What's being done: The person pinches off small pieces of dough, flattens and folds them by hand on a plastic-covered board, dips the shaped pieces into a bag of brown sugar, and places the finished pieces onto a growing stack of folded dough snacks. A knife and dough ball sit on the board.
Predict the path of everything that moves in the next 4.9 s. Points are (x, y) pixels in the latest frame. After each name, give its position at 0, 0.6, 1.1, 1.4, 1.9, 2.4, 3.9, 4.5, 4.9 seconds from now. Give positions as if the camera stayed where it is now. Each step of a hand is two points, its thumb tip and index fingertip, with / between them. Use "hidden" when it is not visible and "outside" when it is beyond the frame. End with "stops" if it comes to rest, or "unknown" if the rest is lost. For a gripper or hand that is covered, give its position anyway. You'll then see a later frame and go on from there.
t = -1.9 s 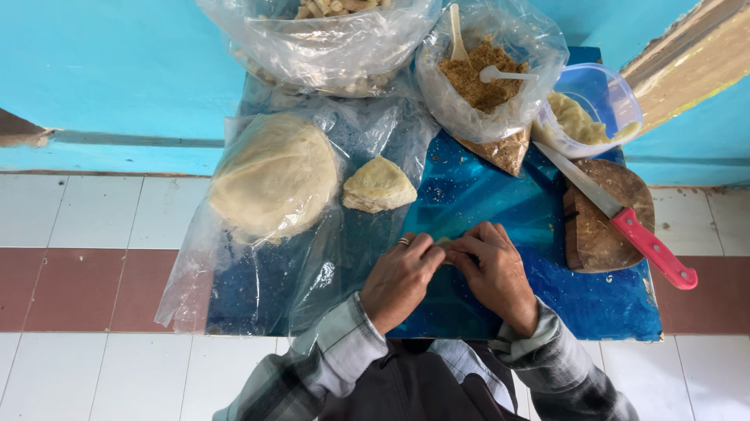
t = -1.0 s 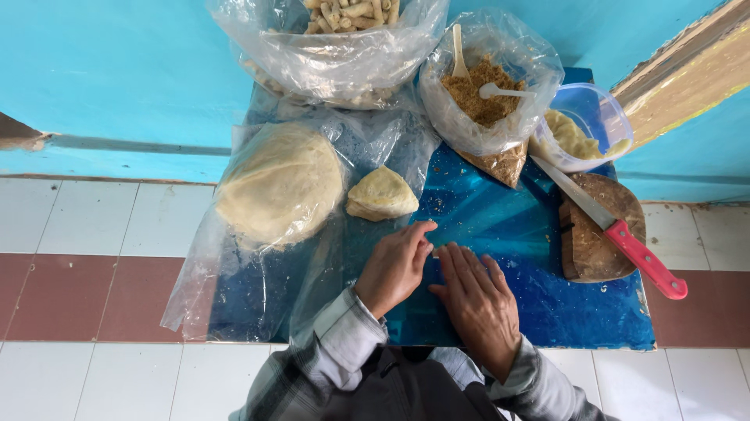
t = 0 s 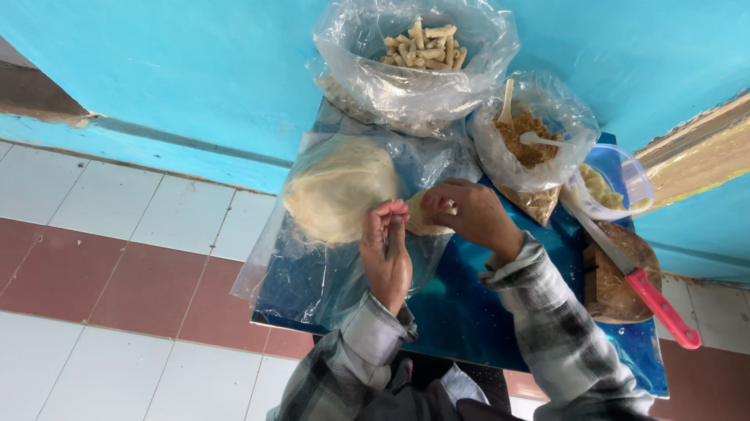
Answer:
triangular dough wrapper: (420, 208) (417, 204) (417, 201) (417, 200) (421, 203) (475, 183) (480, 301) stops
left hand: (397, 215)/(399, 204) (397, 215)/(407, 212) (406, 232)/(409, 209) (419, 237)/(420, 213) (420, 240)/(419, 217) (421, 238)/(422, 216) (458, 328)/(459, 314) stops
right hand: (425, 218)/(421, 202) (430, 212)/(427, 207) (436, 222)/(426, 210) (431, 211)/(427, 203) (430, 191)/(429, 187) (494, 172)/(486, 172) (574, 223)/(585, 204) (587, 216)/(588, 199) (507, 312)/(478, 285)

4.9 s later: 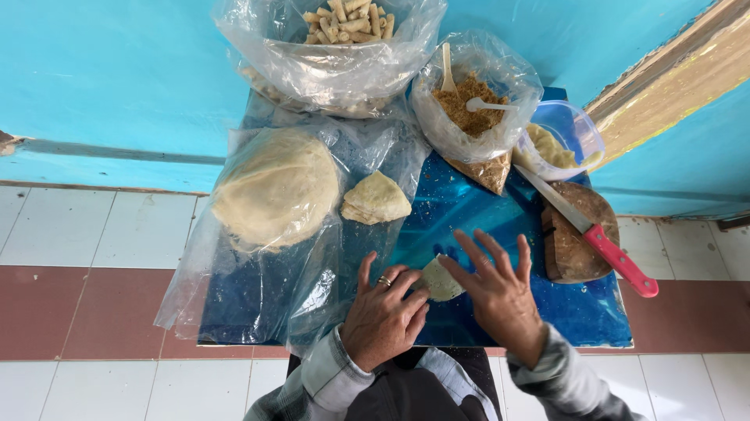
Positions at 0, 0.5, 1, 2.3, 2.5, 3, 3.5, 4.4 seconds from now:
small translucent plastic spoon: (487, 105) (487, 105) (487, 105) (466, 112) (471, 113) (483, 115) (474, 111) (469, 227)
left hand: (425, 309)/(423, 297) (424, 309)/(422, 297) (425, 312)/(425, 297) (413, 286)/(406, 277) (415, 286)/(407, 277) (416, 287)/(407, 284) (415, 288)/(411, 275) (416, 284)/(412, 269)
right hand: (475, 284)/(443, 262) (463, 295)/(430, 275) (485, 287)/(453, 262) (477, 104)/(472, 109) (455, 98)/(452, 103) (497, 113)/(494, 113) (485, 105)/(484, 108) (490, 229)/(483, 224)

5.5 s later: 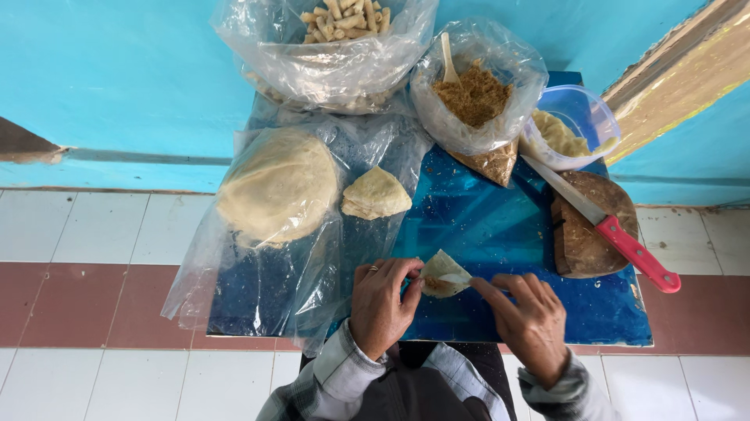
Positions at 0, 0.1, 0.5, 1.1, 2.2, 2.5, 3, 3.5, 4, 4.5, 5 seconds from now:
small translucent plastic spoon: (461, 280) (469, 283) (491, 258) (464, 104) stops
left hand: (421, 281)/(420, 265) (420, 282)/(421, 267) (423, 284)/(422, 274) (434, 299)/(440, 279) (429, 286)/(436, 275) (434, 273)/(427, 268) (428, 277)/(430, 267) (430, 275)/(427, 266) (429, 264)/(428, 264) (430, 269)/(434, 265) (428, 271)/(437, 262)
right hand: (490, 293)/(473, 277) (497, 298)/(481, 280) (515, 265)/(507, 254) (472, 286)/(482, 272) (449, 292)/(448, 274) (448, 277)/(449, 267) (443, 281)/(439, 271) (444, 281)/(440, 271) (441, 283)/(443, 272) (449, 273)/(450, 264) (453, 266)/(451, 255)

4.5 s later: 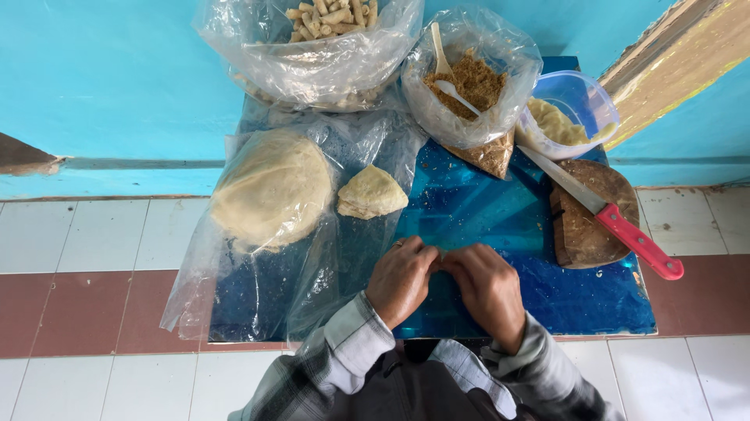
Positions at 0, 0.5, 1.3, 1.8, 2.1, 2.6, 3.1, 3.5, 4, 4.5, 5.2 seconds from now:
triangular dough wrapper: (373, 189) (373, 189) (373, 189) (369, 180) (366, 177) (394, 148) (434, 257) (440, 269) stops
left hand: (430, 264)/(434, 259) (428, 265)/(437, 256) (377, 208)/(384, 199) (359, 203)/(355, 189) (359, 199)/(362, 186) (391, 220)/(382, 188) (411, 250)/(418, 230) (417, 287)/(426, 267) (419, 296)/(426, 275) (421, 294)/(427, 277) (421, 290)/(427, 272)
right hand: (449, 267)/(450, 258) (453, 260)/(450, 249) (436, 105)/(442, 97) (388, 183)/(388, 176) (388, 176)/(388, 173) (411, 127)/(404, 130) (460, 290)/(442, 264) (532, 201)/(530, 200) (473, 84)/(481, 87) (549, 152)/(556, 136) (558, 200)/(536, 180)

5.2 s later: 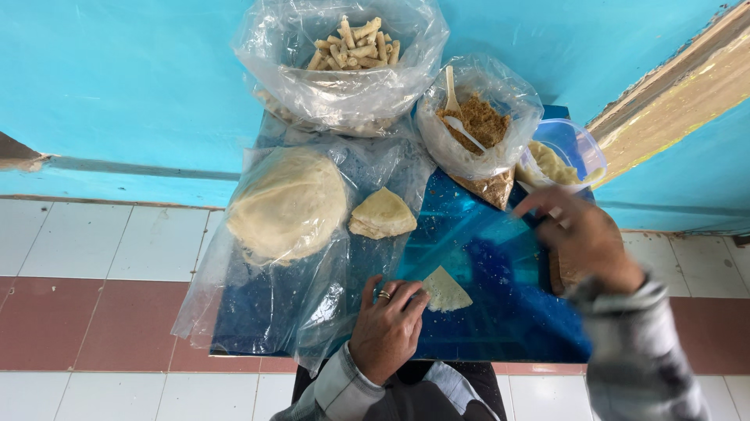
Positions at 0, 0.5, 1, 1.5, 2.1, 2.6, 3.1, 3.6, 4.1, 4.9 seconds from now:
small translucent plastic spoon: (465, 133) (465, 133) (465, 133) (465, 133) (465, 133) (468, 139) (502, 143) (464, 295) (464, 300) (473, 140)
left hand: (419, 314)/(425, 296) (419, 316)/(424, 298) (420, 315)/(425, 299) (420, 317)/(425, 301) (422, 327)/(428, 305) (425, 322)/(430, 302) (414, 298)/(417, 283) (428, 306)/(428, 269) (432, 302)/(432, 274) (419, 308)/(416, 296)
right hand: (548, 236)/(529, 216) (482, 288)/(451, 263) (489, 285)/(461, 267) (489, 307)/(460, 286) (468, 142)/(484, 136) (477, 134)/(475, 137) (518, 147)/(507, 150) (474, 293)/(474, 291) (494, 316)/(476, 293) (483, 130)/(484, 136)

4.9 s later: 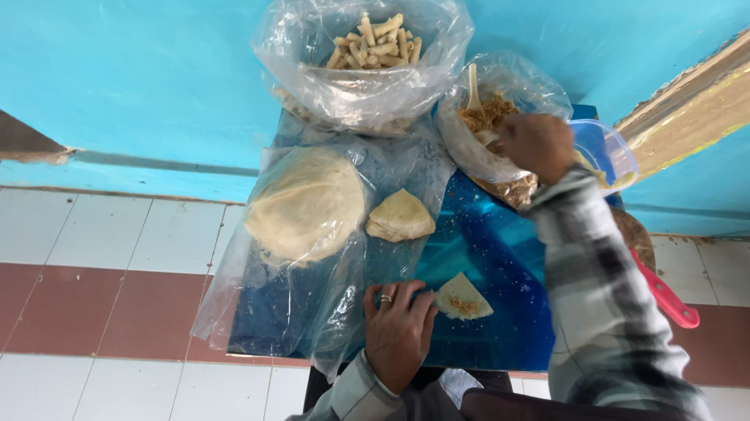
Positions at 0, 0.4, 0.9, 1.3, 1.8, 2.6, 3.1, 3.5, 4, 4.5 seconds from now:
small translucent plastic spoon: (495, 139) (524, 165) (476, 294) (480, 290) (514, 111) (503, 106) stops
triangular dough wrapper: (463, 298) (463, 298) (463, 298) (463, 298) (463, 298) (462, 294) (457, 291) (451, 285) (456, 284) (457, 283)
left hand: (435, 310)/(432, 298) (435, 300)/(428, 295) (447, 288)/(438, 272) (451, 292)/(441, 271) (432, 302)/(427, 295) (444, 306)/(447, 289) (436, 304)/(445, 298) (439, 291)/(439, 286) (446, 298)/(443, 291) (441, 289)/(441, 285)
right hand: (504, 128)/(504, 134) (544, 168)/(533, 171) (488, 296)/(489, 291) (495, 291)/(493, 285) (519, 113)/(523, 106) (474, 310)/(480, 298) (459, 325)/(460, 301) (452, 298)/(454, 287) (461, 305)/(455, 293) (461, 303)/(458, 293)

